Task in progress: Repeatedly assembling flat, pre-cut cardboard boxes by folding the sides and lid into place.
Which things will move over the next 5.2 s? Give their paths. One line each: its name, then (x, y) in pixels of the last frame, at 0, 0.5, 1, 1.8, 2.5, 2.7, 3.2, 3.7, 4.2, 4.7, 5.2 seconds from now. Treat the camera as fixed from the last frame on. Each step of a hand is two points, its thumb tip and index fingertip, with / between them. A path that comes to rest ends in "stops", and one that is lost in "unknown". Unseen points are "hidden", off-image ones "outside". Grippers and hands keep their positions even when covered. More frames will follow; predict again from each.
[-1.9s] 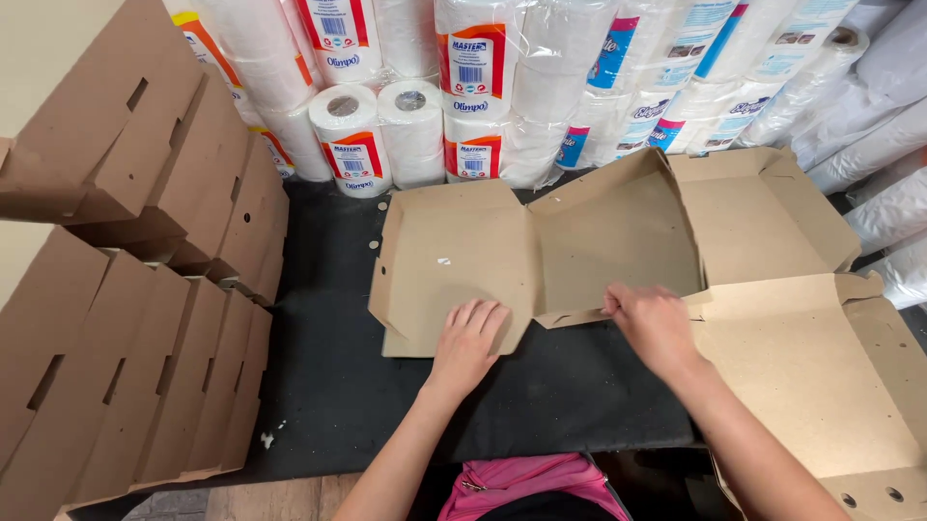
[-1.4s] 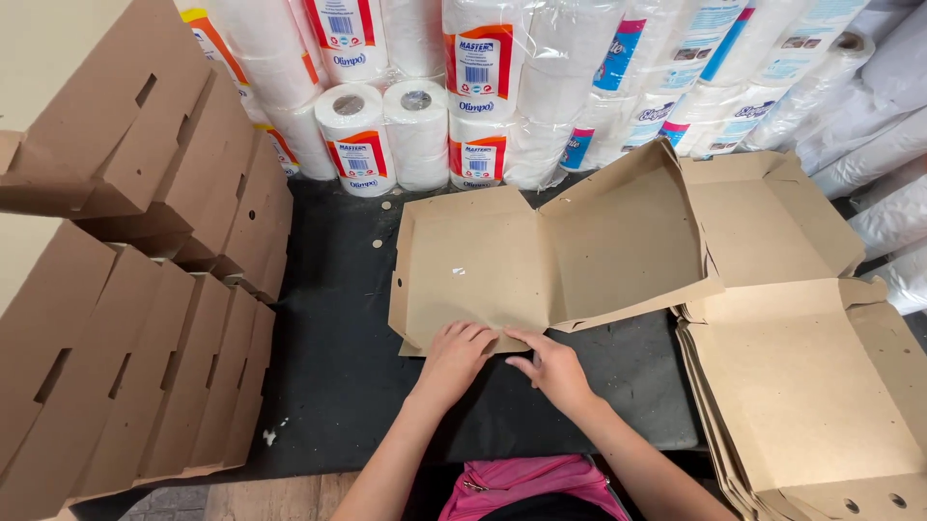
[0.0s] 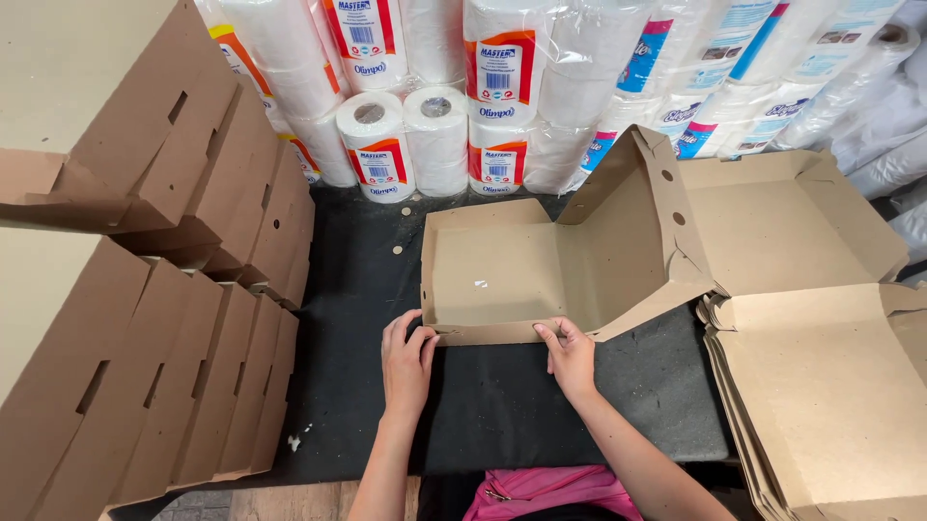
brown cardboard pizza box: (562, 260) (563, 262) (547, 267) (552, 292) (541, 292) (504, 282) outside outside outside outside outside
left hand: (435, 335)/(432, 339) (425, 314)/(391, 322) (446, 196)/(415, 170) (497, 358)/(468, 299) (470, 352)/(451, 317) (436, 390)/(407, 341) outside outside outside outside outside
right hand: (540, 327)/(538, 328) (531, 340)/(529, 335) (692, 326)/(706, 303) (641, 340)/(632, 317) (627, 349)/(624, 323) (618, 334)/(601, 300) (133, 217)/(93, 177) outside outside outside (45, 246)/outside

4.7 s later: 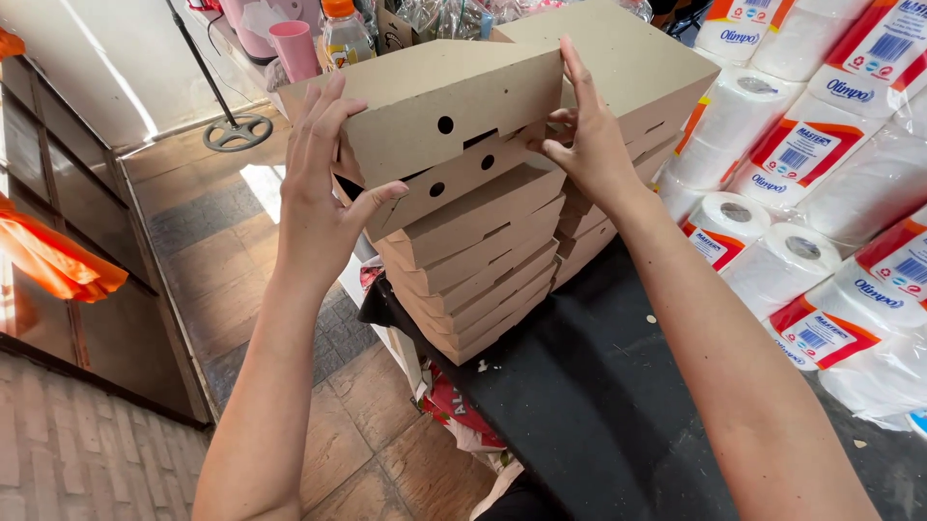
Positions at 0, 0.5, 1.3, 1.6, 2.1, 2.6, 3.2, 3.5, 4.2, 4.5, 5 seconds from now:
left hand: (406, 181)/(364, 106) (411, 219)/(391, 156) (821, 488)/(847, 469) outside outside outside outside outside outside outside outside
right hand: (537, 145)/(566, 41) (559, 152)/(538, 89) outside outside outside outside outside outside outside outside outside

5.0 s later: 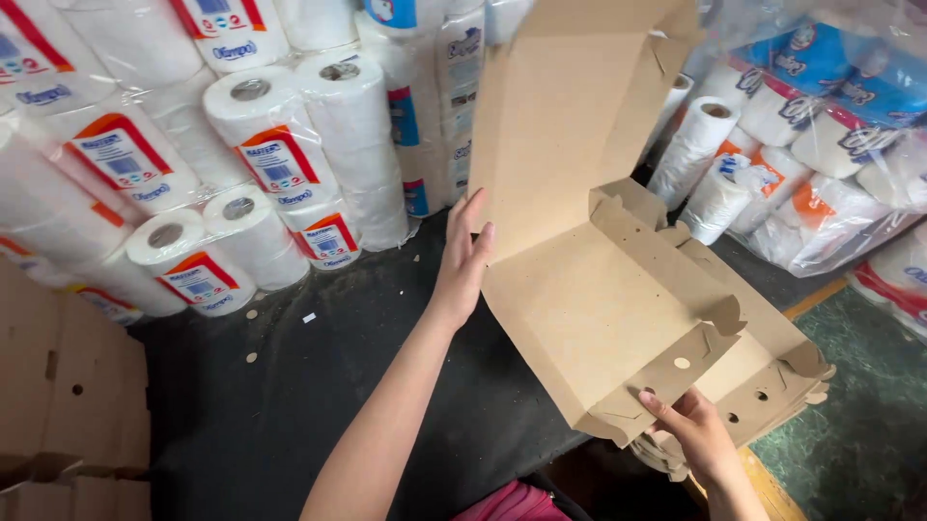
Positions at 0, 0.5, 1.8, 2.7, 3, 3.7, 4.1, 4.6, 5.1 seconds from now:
brown cardboard pizza box: (547, 239) (333, 240) (284, 290) (293, 288) (289, 295) (269, 306) (262, 306) (262, 306) (274, 325)
left hand: (490, 226)/(484, 190) (260, 252)/(287, 219) (435, 446)/(396, 403) (414, 402)/(383, 370) (412, 403)/(383, 372) (300, 442)/(299, 439) (329, 413)/(325, 411) (349, 412)/(340, 399) (305, 453)/(312, 446)
right hand: (645, 396)/(649, 393) (477, 397)/(479, 416) (448, 382)/(438, 383) (457, 353)/(450, 351) (448, 355)/(443, 358) (359, 407)/(364, 403) (360, 404)/(364, 400) (362, 390)/(361, 376) (403, 267)/(432, 222)

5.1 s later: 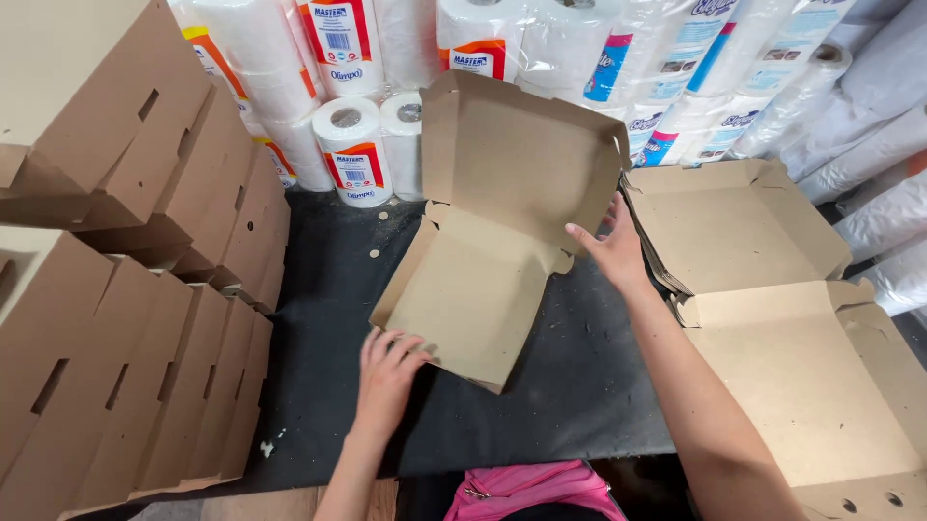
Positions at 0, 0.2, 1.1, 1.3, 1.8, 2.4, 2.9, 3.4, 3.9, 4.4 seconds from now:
brown cardboard pizza box: (495, 236) (496, 246) (550, 251) (549, 252) (542, 254) (535, 255) (530, 255) (462, 281) (466, 282) (469, 278)
left hand: (419, 362)/(427, 358) (418, 356)/(410, 337) (473, 331)/(477, 319) (472, 331)/(479, 306) (471, 336)/(479, 305) (472, 337)/(480, 304) (461, 319)/(461, 311) (383, 345)/(384, 334) (504, 351)/(483, 324) (497, 336)/(489, 319)
right hand: (569, 224)/(608, 188) (587, 220)/(588, 243) (642, 299)/(639, 298) (566, 323)/(579, 304) (539, 302)/(549, 294) (518, 303)/(516, 313) (530, 333)/(530, 328) (614, 355)/(653, 302) (640, 354)/(639, 336) (650, 342)/(652, 341)

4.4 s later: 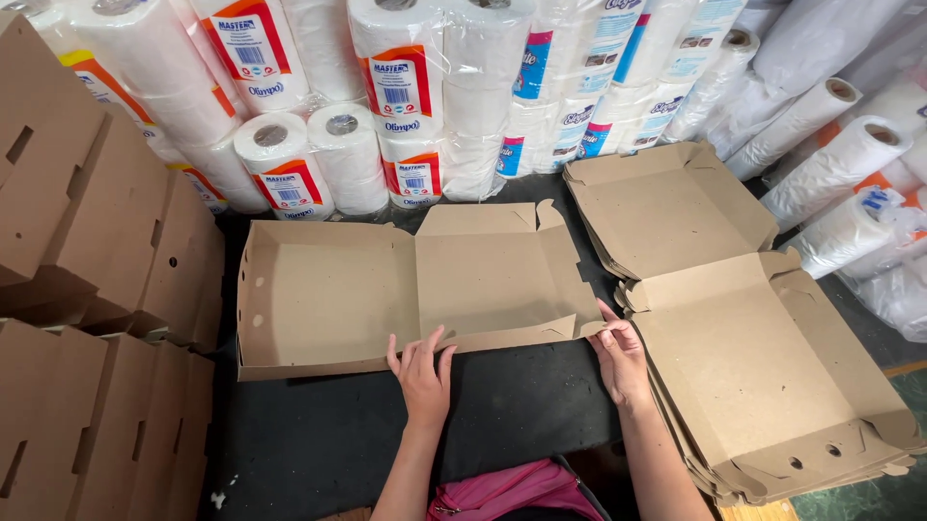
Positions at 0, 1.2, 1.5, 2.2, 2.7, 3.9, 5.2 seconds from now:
brown cardboard pizza box: (419, 289) (411, 290) (411, 290) (437, 281) (425, 193) (406, 272) (404, 273)
left hand: (452, 345)/(442, 329) (447, 345)/(447, 337) (447, 338)/(449, 325) (452, 159)/(460, 163) (238, 121)/(305, 89) (308, 357)/(292, 339) (407, 327)/(406, 336)
right hand: (603, 333)/(605, 331) (560, 331)/(565, 328) (563, 314)/(564, 304) (608, 270)/(611, 229) (522, 319)/(518, 290) (486, 329)/(483, 329) (462, 324)/(462, 323)

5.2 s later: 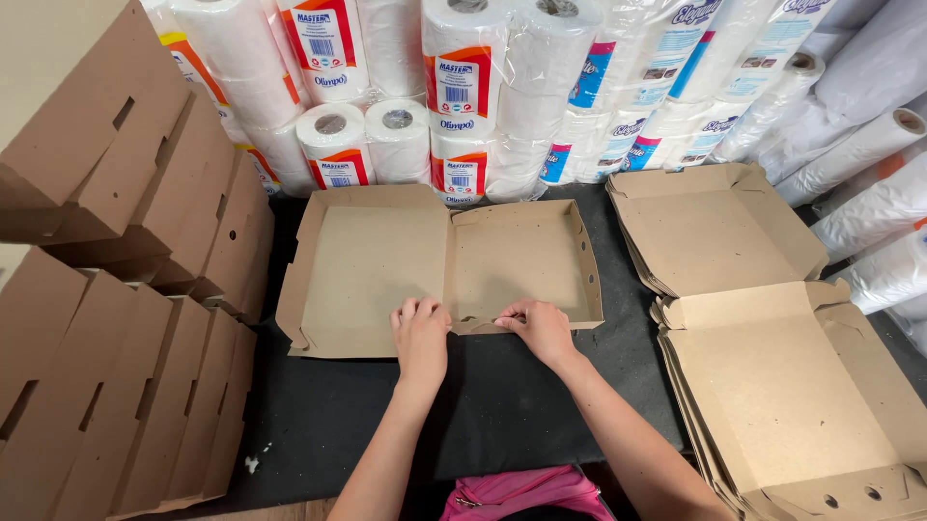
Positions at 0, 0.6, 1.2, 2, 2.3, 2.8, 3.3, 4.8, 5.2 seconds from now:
brown cardboard pizza box: (448, 268) (457, 261) (520, 273) (513, 271) (515, 271) (515, 271) (517, 269) (495, 259) (499, 243)
left hand: (445, 320)/(444, 330) (464, 314)/(464, 322) (452, 357)/(461, 340) (357, 349)/(357, 347) (353, 351)/(350, 351) (376, 349)/(373, 352) (392, 345)/(389, 349) (437, 223)/(390, 193) (458, 208)/(436, 140)
right hand: (500, 323)/(500, 322) (494, 324)/(496, 326) (571, 327)/(574, 330) (501, 341)/(494, 337) (502, 335)/(496, 331) (500, 334)/(497, 331) (501, 339)/(496, 335) (637, 265)/(642, 260) (622, 296)/(619, 291)

